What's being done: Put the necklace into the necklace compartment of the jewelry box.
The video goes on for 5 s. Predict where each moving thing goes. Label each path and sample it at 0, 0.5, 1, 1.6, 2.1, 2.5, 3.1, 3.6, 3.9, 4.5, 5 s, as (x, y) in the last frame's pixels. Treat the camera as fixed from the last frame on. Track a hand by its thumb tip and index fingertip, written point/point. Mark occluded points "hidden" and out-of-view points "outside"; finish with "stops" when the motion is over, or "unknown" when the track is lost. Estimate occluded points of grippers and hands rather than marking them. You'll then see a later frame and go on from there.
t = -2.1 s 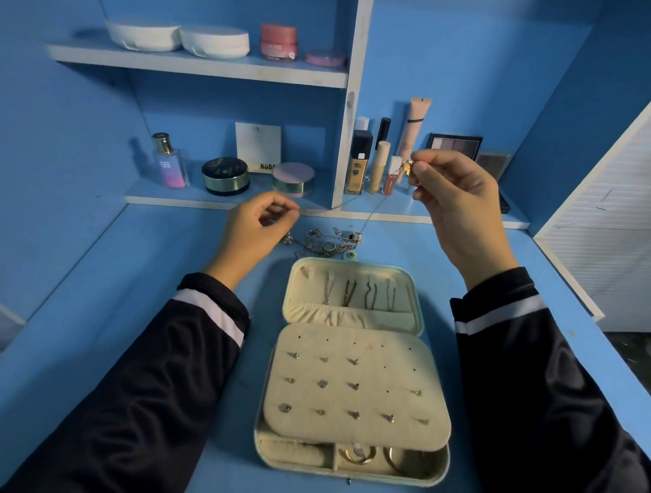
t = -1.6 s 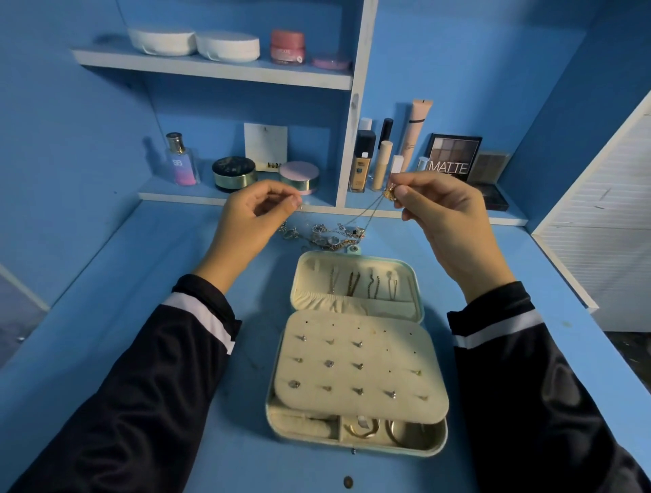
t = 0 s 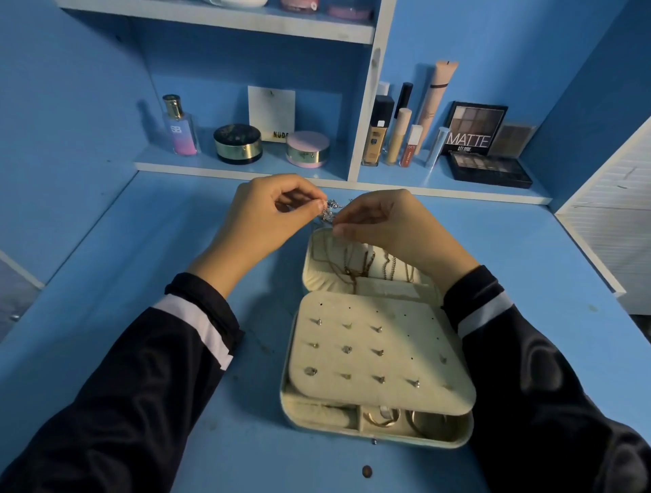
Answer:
thin necklace with gold butterfly pendant: (350, 272) (348, 271) (349, 270) (350, 271) (348, 271) (348, 271) (347, 272) (346, 270) (347, 271) (348, 271) (353, 225)
left hand: (320, 203)/(325, 200) (323, 200)/(327, 196) (320, 223)/(322, 218) (320, 228)/(322, 229) (317, 228)/(324, 226) (322, 229)/(328, 228) (322, 235)/(319, 235) (325, 248)/(325, 248) (318, 244)/(322, 247) (323, 242)/(329, 239) (345, 231)/(352, 219)
right hand: (333, 230)/(335, 223) (324, 224)/(329, 222) (350, 221)/(348, 212) (348, 227)/(347, 223) (348, 234)/(341, 231) (350, 237)/(341, 237) (349, 245)/(343, 244) (353, 255)/(345, 249) (353, 267)/(346, 260) (354, 272)/(342, 266) (362, 223)/(362, 219)

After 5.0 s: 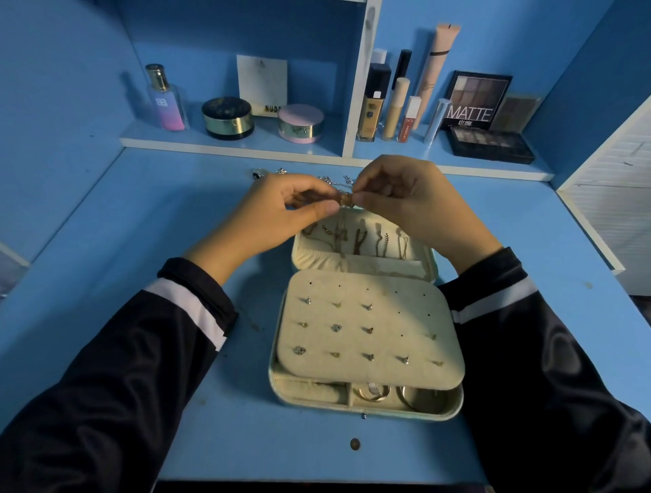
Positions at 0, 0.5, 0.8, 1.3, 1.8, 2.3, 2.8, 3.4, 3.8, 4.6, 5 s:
thin necklace with gold butterfly pendant: (346, 200) (363, 167) (381, 150) (379, 158) (352, 187) (336, 211) (322, 241) (325, 244) stops
left hand: (338, 207)/(345, 194) (345, 212)/(347, 203) (321, 209)/(329, 201) (339, 226)/(346, 215) (321, 233)/(335, 227) (312, 212)/(326, 198) (312, 229)/(322, 222) (316, 232)/(327, 231) (319, 236)/(328, 237) (320, 238)/(323, 237) (321, 240)/(321, 242)
right hand: (355, 198)/(355, 194) (370, 166)/(375, 162) (390, 150)/(393, 147) (387, 157)/(389, 153) (362, 189)/(364, 181) (344, 211)/(342, 202) (328, 238)/(323, 234) (334, 240)/(331, 238) (339, 242)/(336, 240) (337, 244)/(334, 244) (339, 247)/(333, 247)

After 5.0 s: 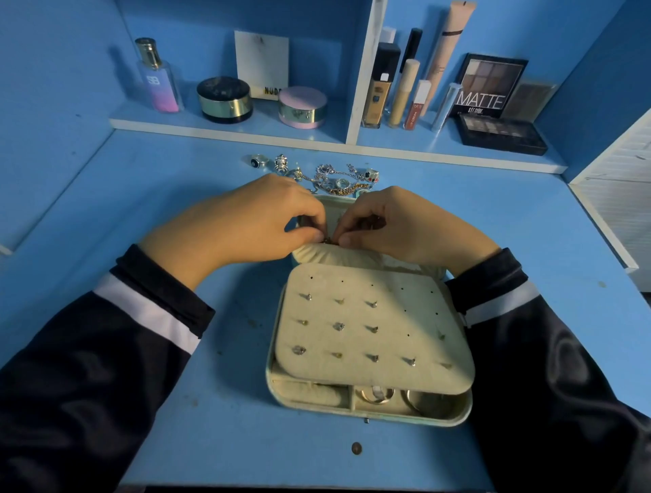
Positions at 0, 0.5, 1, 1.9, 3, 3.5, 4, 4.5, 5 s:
thin necklace with gold butterfly pendant: (329, 240) (330, 242) hidden hidden (320, 230) stops
thick gold chain necklace: (347, 189) (347, 189) (347, 189) (347, 189) (347, 189) (349, 183) (362, 158) (362, 124) (365, 131)
left hand: (322, 232)/(323, 234) (327, 242)/(324, 241) (325, 243)/(319, 239) (326, 248)/(329, 236) (327, 172)/(333, 169) (338, 183)/(346, 177) (355, 164)/(361, 156) (344, 157)/(349, 150) (336, 124)/(342, 125)
right hand: (342, 240)/(335, 239) (335, 246)/(331, 241) (336, 246)/(332, 241) (336, 247)/(334, 244) (363, 178)/(359, 177) (367, 181)/(354, 182) (365, 153)/(363, 157) (388, 113)/(383, 113) (392, 131)/(387, 130)

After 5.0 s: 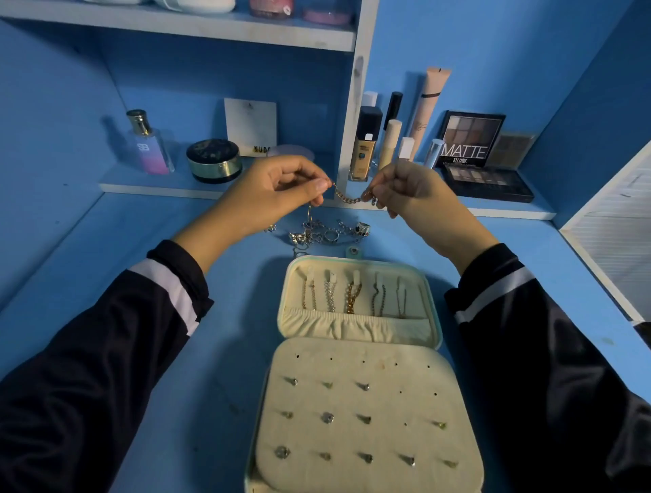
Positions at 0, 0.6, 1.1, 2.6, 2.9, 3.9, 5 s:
thick gold chain necklace: (349, 199) (340, 189) (334, 199) (402, 208) (416, 218) (391, 318) (393, 301)
left hand: (321, 187)/(327, 188) (325, 162)/(330, 163) (332, 168)/(336, 166) (315, 223)/(318, 219) (307, 209)/(309, 208) (329, 271)/(329, 276) (329, 250)/(330, 252)
right hand: (378, 190)/(373, 190) (355, 206)/(356, 200) (334, 193)/(344, 180) (399, 170)/(396, 165) (406, 179)/(405, 170) (377, 274)/(381, 275) (398, 256)/(398, 260)

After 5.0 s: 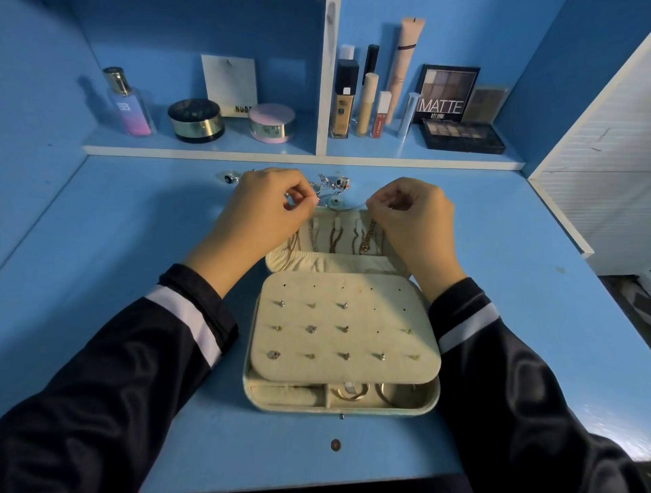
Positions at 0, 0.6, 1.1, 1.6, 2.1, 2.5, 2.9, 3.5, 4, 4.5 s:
thick gold chain necklace: (368, 236) (363, 244) (356, 245) (359, 243) (354, 243) (354, 244) (352, 243) (346, 243) (341, 243) (339, 242)
left hand: (311, 198)/(312, 201) (314, 217)/(319, 222) (320, 237)/(327, 241) (309, 229)/(319, 226) (303, 242)/(310, 236) (302, 240)/(306, 242) (305, 230)/(308, 235) (330, 238)/(335, 238) (326, 241)/(330, 236) (330, 245)/(333, 250)
right hand: (375, 201)/(375, 205) (363, 223)/(363, 224) (352, 235)/(352, 233) (366, 227)/(361, 224) (369, 247)/(358, 241) (367, 247)/(360, 244) (366, 240)/(363, 242) (351, 240)/(347, 237) (351, 247)/(346, 246) (351, 246)/(342, 248)

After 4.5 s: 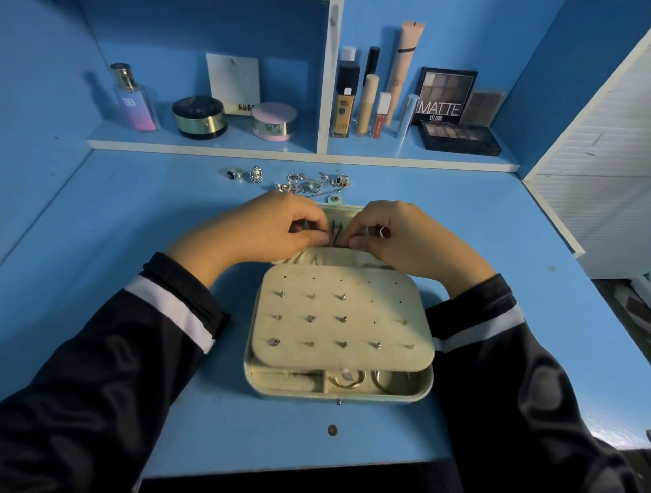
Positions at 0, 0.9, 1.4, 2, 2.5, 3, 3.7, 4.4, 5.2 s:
silver necklace with small pendant: (296, 178) (296, 178) (296, 178) (296, 178) (296, 178) (296, 178) (296, 178) (300, 165) (311, 126)
left hand: (329, 240)/(332, 245) (333, 249)/(332, 252) (331, 249)/(333, 244) (327, 253)/(327, 238) (328, 251)/(330, 239) (327, 247)/(322, 252) (297, 163)/(301, 163) (294, 171)/(297, 166) (305, 138)/(307, 122)
right hand: (350, 242)/(341, 243) (350, 248)/(343, 246) (349, 249)/(341, 248) (349, 243)/(346, 242) (350, 237)/(345, 235) (350, 244)/(347, 249) (339, 169)/(332, 166) (328, 171)/(324, 169) (311, 140)/(315, 140)

